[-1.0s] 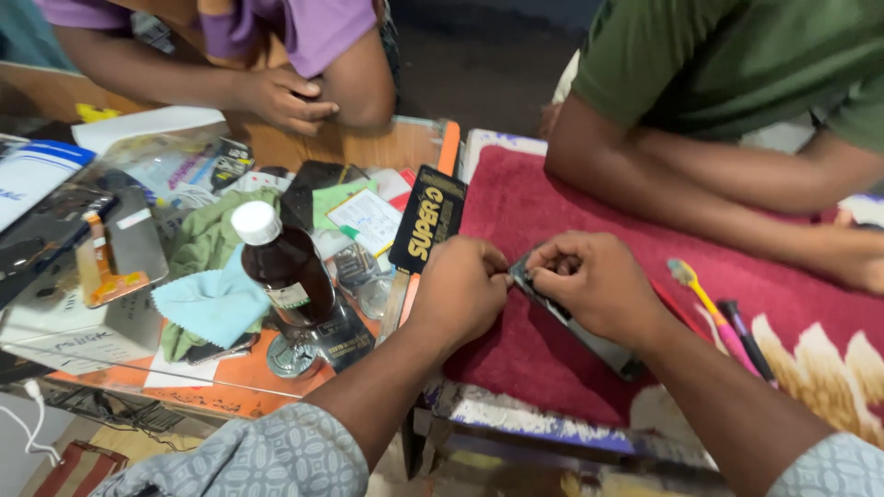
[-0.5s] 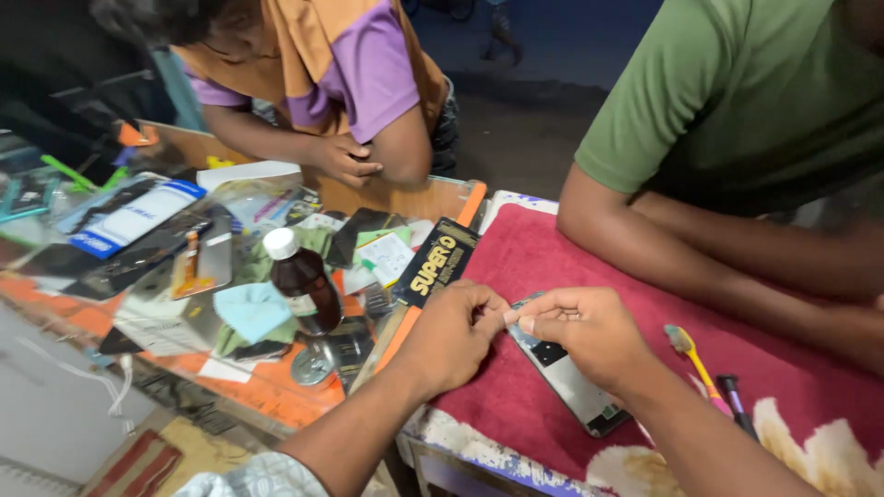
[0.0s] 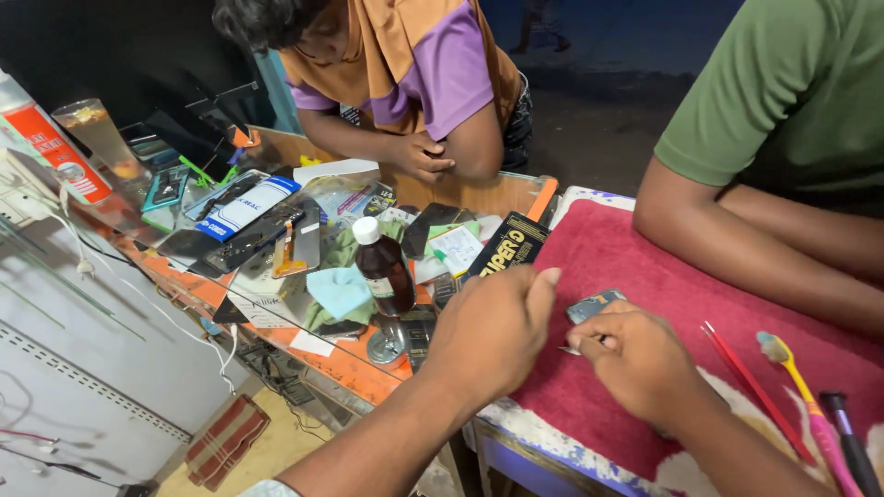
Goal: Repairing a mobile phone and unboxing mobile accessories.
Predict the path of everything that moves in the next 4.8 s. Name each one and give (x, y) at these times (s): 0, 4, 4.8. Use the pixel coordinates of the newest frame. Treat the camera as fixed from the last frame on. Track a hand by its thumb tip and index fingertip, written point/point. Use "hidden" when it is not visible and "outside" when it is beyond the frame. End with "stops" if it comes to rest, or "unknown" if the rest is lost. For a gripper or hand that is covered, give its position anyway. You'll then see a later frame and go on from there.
left hand: (553, 273)/(529, 312) outside (64, 172)/(142, 163)
right hand: (582, 344)/(576, 338) (115, 269)/(122, 286) (49, 170)/(121, 147)

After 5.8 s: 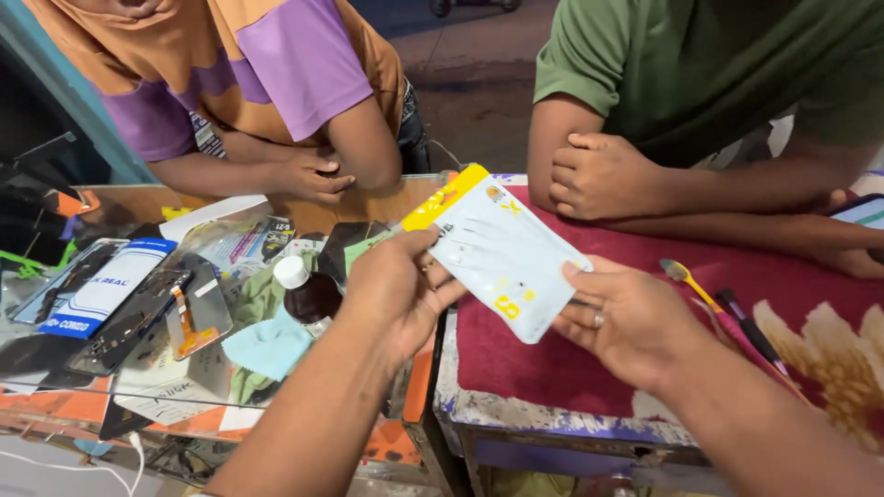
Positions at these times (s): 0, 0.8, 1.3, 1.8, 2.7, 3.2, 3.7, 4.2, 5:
white and yellow cable packet: (501, 253) (497, 248) (507, 254) (517, 236) (517, 291) (506, 239) (564, 237) (405, 218) (372, 228)
left hand: (427, 226)/(447, 220) (423, 220)/(443, 217) (427, 218)/(441, 219) (389, 196)/(436, 208) (441, 193)/(495, 186) (389, 163)/(429, 157) (131, 142)/(137, 127) (146, 404)/(182, 396) (153, 396)/(171, 348)
right hand: (564, 268)/(548, 264) (525, 291)/(513, 282) (546, 275)/(535, 274) (561, 290)/(565, 272) (468, 211)/(482, 172) (556, 246)/(536, 264) (608, 251)/(593, 255) (423, 205)/(420, 208) (71, 446)/(37, 416)

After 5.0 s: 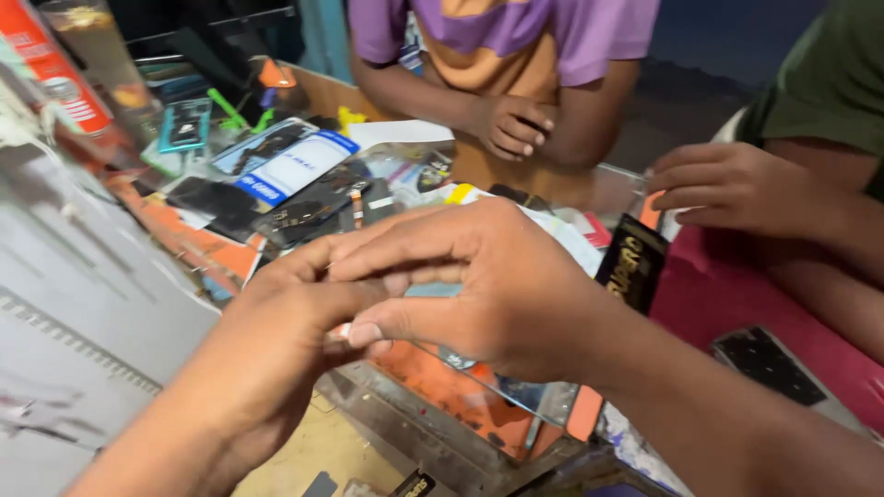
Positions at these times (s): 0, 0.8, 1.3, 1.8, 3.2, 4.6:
disassembled grey and black phone frame: (794, 391) (794, 391) (794, 391) (794, 391) (813, 433) (812, 421)
small thin metal blade: hidden hidden hidden (749, 420) (773, 353) (754, 353)
left hand: (382, 292)/(398, 250) (110, 307)/(136, 290) (502, 352)/(545, 343) (717, 394)/(708, 400) (745, 385)/(718, 356) (734, 375)/(716, 354)
right hand: (366, 322)/(338, 275) (319, 389)/(315, 396) (480, 408)/(447, 394) (774, 432)/(768, 420) (781, 365)/(774, 360) (758, 357)/(756, 351)

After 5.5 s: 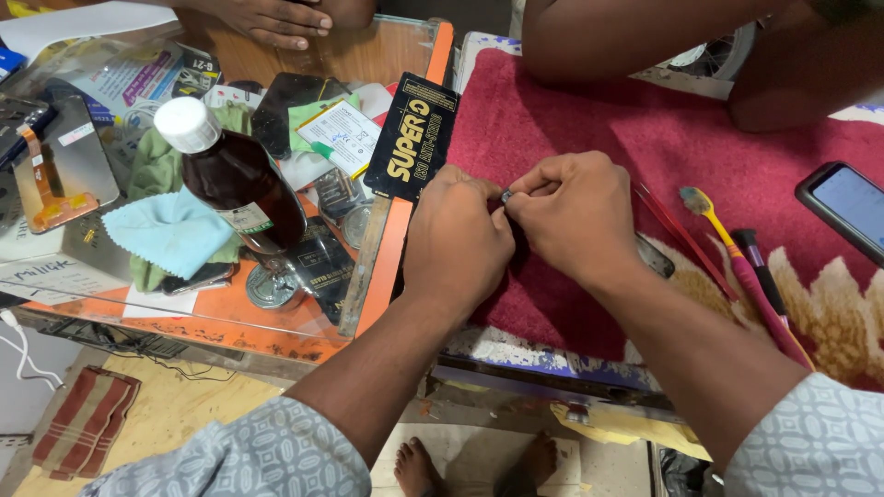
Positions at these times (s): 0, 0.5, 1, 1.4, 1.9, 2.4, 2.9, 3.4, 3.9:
disassembled grey and black phone frame: (583, 235) (580, 242) (554, 235) (548, 232) (557, 232) (553, 232) (554, 236) (556, 241) (558, 246)
small thin metal blade: (514, 195) (539, 178) (631, 175) (575, 189) (549, 149) (544, 154) (531, 160) (530, 189) (528, 232)
left hand: (501, 214)/(495, 193) (500, 213)/(494, 193) (540, 154)/(521, 107) (530, 183)/(531, 197) (557, 309)/(523, 199) (543, 310)/(518, 201) (539, 308)/(515, 203) (542, 313)/(509, 197) (545, 322)/(503, 185)
right hand: (517, 200)/(517, 193) (550, 189)/(546, 178) (624, 177)/(616, 180) (588, 198)/(575, 194) (548, 151)/(548, 147) (545, 155)/(546, 150) (539, 163)/(534, 156) (534, 194)/(535, 184) (539, 237)/(534, 226)

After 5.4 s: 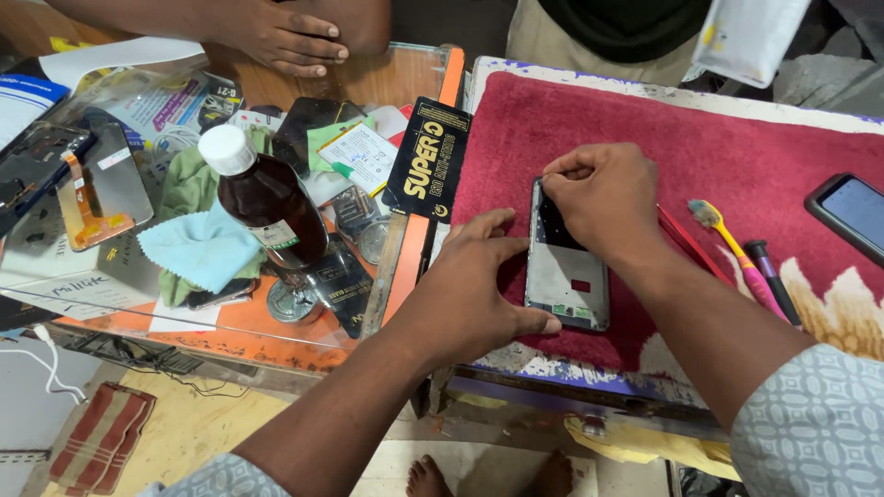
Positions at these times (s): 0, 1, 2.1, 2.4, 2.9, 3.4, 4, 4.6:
disassembled grey and black phone frame: (568, 255) (572, 258) (575, 260) (575, 260) (593, 231) (588, 224) (570, 228) (570, 227)
small thin metal blade: (547, 177) (541, 242) (570, 274) (582, 282) (638, 251) (591, 277) (530, 228) (525, 232)
left hand: (552, 338)/(532, 240) (557, 340)/(514, 218) (602, 206)/(602, 237) (583, 169)/(572, 196) (546, 211)/(537, 153) (584, 272)/(569, 290) (583, 302)/(499, 196) (578, 296)/(499, 197)
right hand: (552, 177)/(551, 169) (548, 248)/(546, 234) (581, 287)/(573, 282) (595, 293)/(588, 290) (652, 253)/(640, 251) (612, 285)/(592, 287) (543, 235)/(534, 235) (541, 237)/(533, 236)

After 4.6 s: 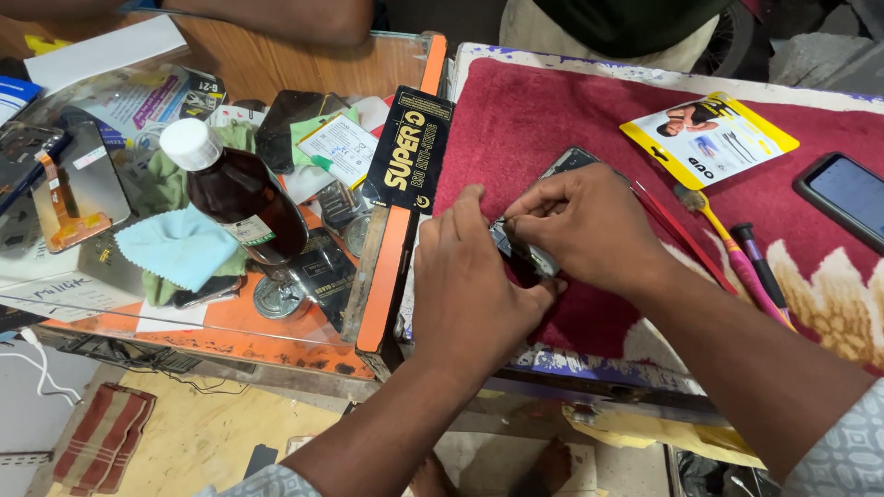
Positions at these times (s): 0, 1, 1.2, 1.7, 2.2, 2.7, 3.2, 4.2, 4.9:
small thin metal blade: (503, 221) (555, 178) (579, 153) (575, 149) (569, 148) (545, 175) (495, 217) (597, 226) hidden
left hand: (555, 284)/(473, 187) (558, 285)/(479, 188) (556, 285)/(477, 186) (556, 283)/(477, 186) (552, 282)/(476, 185) (550, 286)/(473, 187) (536, 279)/(468, 185) (513, 151)/(494, 225) (564, 284)/(509, 162)
right hand: (519, 226)/(512, 225) (562, 183)/(557, 177) (584, 154)/(583, 152) (580, 150)/(579, 147) (578, 150)/(576, 147) (554, 176)/(552, 169) (504, 218)/(503, 208) (608, 235)/(597, 237) (714, 245)/(684, 216)

